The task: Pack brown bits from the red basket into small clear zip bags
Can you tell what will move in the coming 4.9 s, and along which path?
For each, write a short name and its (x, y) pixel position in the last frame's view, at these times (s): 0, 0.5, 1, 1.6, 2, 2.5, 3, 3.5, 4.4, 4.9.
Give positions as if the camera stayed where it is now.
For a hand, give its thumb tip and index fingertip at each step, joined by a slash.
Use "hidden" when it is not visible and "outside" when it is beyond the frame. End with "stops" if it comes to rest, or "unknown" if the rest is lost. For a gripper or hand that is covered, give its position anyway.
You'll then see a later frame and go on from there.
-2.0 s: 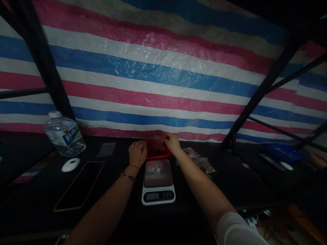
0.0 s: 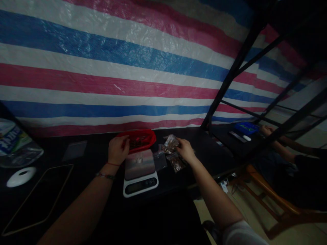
small clear zip bag: (171, 144) (133, 134) (130, 142) (132, 141) (132, 142) (132, 140) (136, 139) (138, 139) (138, 141) (137, 142)
left hand: (128, 141)/(129, 137) (129, 140)/(130, 135) (131, 140)/(131, 140) (134, 143)/(135, 144) (135, 144)/(136, 146) (129, 143)/(131, 145) (130, 142)/(133, 141) (128, 140)/(129, 138) (136, 144)/(136, 139) (130, 142)/(133, 140)
right hand: (175, 148)/(174, 139) (141, 136)/(142, 124) (138, 142)/(135, 139) (134, 147)/(133, 142) (138, 144)/(136, 145) (144, 139)/(140, 138) (144, 138)/(142, 132) (148, 136)/(146, 134) (145, 137)/(141, 134) (144, 138)/(141, 136)

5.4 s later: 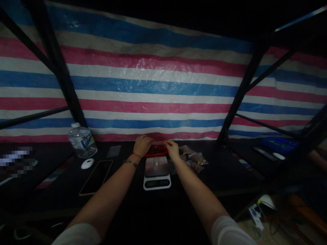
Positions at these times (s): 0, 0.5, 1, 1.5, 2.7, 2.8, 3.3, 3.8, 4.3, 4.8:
red plastic basket: (156, 148) (156, 148) (156, 148) (156, 148) (156, 148) (155, 147) (136, 157) (130, 173) stops
small clear zip bag: (159, 147) (177, 148) (178, 164) stops
small clear zip bag: (195, 165) (195, 165) (195, 165) (195, 165) (195, 165) (187, 167) (190, 171) (191, 177) (155, 164) (155, 178)
left hand: (153, 142)/(154, 141) (153, 153)/(153, 148) (141, 165)/(142, 160) (127, 194)/(129, 184) (145, 166)/(148, 157) (144, 161)/(147, 154) (135, 174)/(132, 177) (138, 194)/(139, 184) (130, 168)/(129, 163) (156, 177)/(154, 179)
right hand: (164, 143)/(163, 142) (180, 156)/(183, 152) (181, 171)/(179, 167) (219, 210)/(211, 202) (187, 176)/(185, 167) (186, 176)/(185, 166) (193, 180)/(191, 171) (195, 184)/(191, 175) (160, 161)/(161, 158) (163, 169)/(166, 169)

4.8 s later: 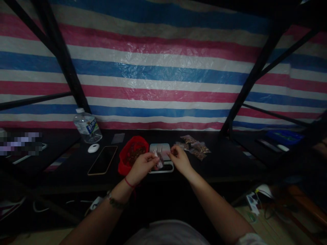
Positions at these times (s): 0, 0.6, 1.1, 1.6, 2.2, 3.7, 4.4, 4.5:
small clear zip bag: (158, 160) (157, 167) (159, 169) (154, 165) (146, 158) (134, 155) (135, 149) (138, 149)
left hand: (160, 158)/(158, 161) (160, 166)/(158, 172) (159, 169)/(158, 173) (150, 162)/(151, 167) (142, 151)/(139, 155) (136, 174)/(140, 168) (136, 155)/(134, 150) (136, 154)/(136, 150)
right hand: (167, 153)/(169, 153) (157, 172)/(158, 174) (162, 170)/(163, 177) (161, 164)/(164, 171) (156, 161)/(155, 157) (142, 145)/(136, 144) (149, 142)/(149, 140) (152, 145)/(152, 142)

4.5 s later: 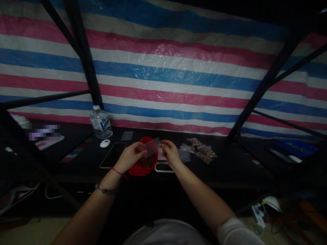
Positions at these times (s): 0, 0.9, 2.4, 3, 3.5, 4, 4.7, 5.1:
small clear zip bag: (152, 147) (185, 151) hidden hidden hidden hidden hidden hidden
small clear zip bag: hidden hidden (209, 152) (209, 152) (209, 152) (206, 151) (182, 145) (168, 160)
stack of empty clear zip bags: hidden (185, 156) (191, 162) (193, 159) (191, 159) (193, 162) stops
left hand: (147, 152)/(146, 148) (157, 158)/(158, 156) (188, 161)/(190, 157) (190, 157)/(192, 151) (193, 167)/(192, 162) (193, 170)/(191, 162) (171, 150)/(169, 151) (167, 160)/(165, 167)
right hand: (161, 145)/(161, 142) (189, 153)/(193, 150) (195, 163)/(194, 164) (196, 158)/(195, 158) (193, 160)/(192, 152) (201, 151)/(202, 146) (184, 151)/(182, 139) (174, 158)/(172, 152)

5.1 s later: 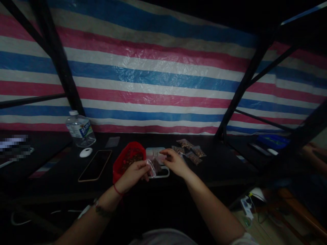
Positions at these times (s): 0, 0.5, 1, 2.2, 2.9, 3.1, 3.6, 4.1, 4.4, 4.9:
small clear zip bag: (154, 165) (155, 173) (158, 171) (134, 150) (133, 147) (145, 139) (187, 145) (180, 162) (179, 161) (180, 156)
left hand: (153, 166)/(152, 173) (157, 173)/(155, 181) (153, 175)/(151, 181) (123, 155)/(125, 154) (120, 160)/(124, 156) (125, 160)/(132, 156) (140, 163)/(139, 166) (139, 160)/(137, 163) stops
right hand: (161, 163)/(159, 156) (155, 179)/(156, 181) (164, 169)/(166, 175) (140, 146)/(137, 146) (142, 140)/(140, 140) (154, 135)/(153, 134) (188, 151)/(188, 146) (184, 163)/(187, 158) (184, 158)/(188, 151) (185, 150)/(182, 146)

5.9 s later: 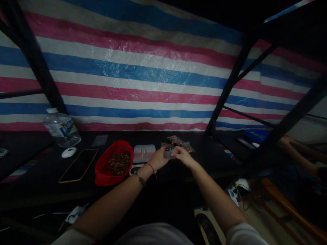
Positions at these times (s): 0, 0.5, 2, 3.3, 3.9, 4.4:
stack of empty clear zip bags: (170, 154) (173, 160) (177, 160) (175, 156) (165, 161) (164, 161)
left hand: (168, 158)/(168, 147) (165, 160)/(170, 151) (171, 159)/(172, 150) (169, 159)/(171, 154) (167, 172)/(167, 171) (156, 157)/(159, 154)
right hand: (171, 156)/(173, 155) (178, 163)/(175, 154) (176, 162)/(175, 157) (179, 157)/(178, 156) (167, 156)/(165, 154) (167, 143)/(164, 142)

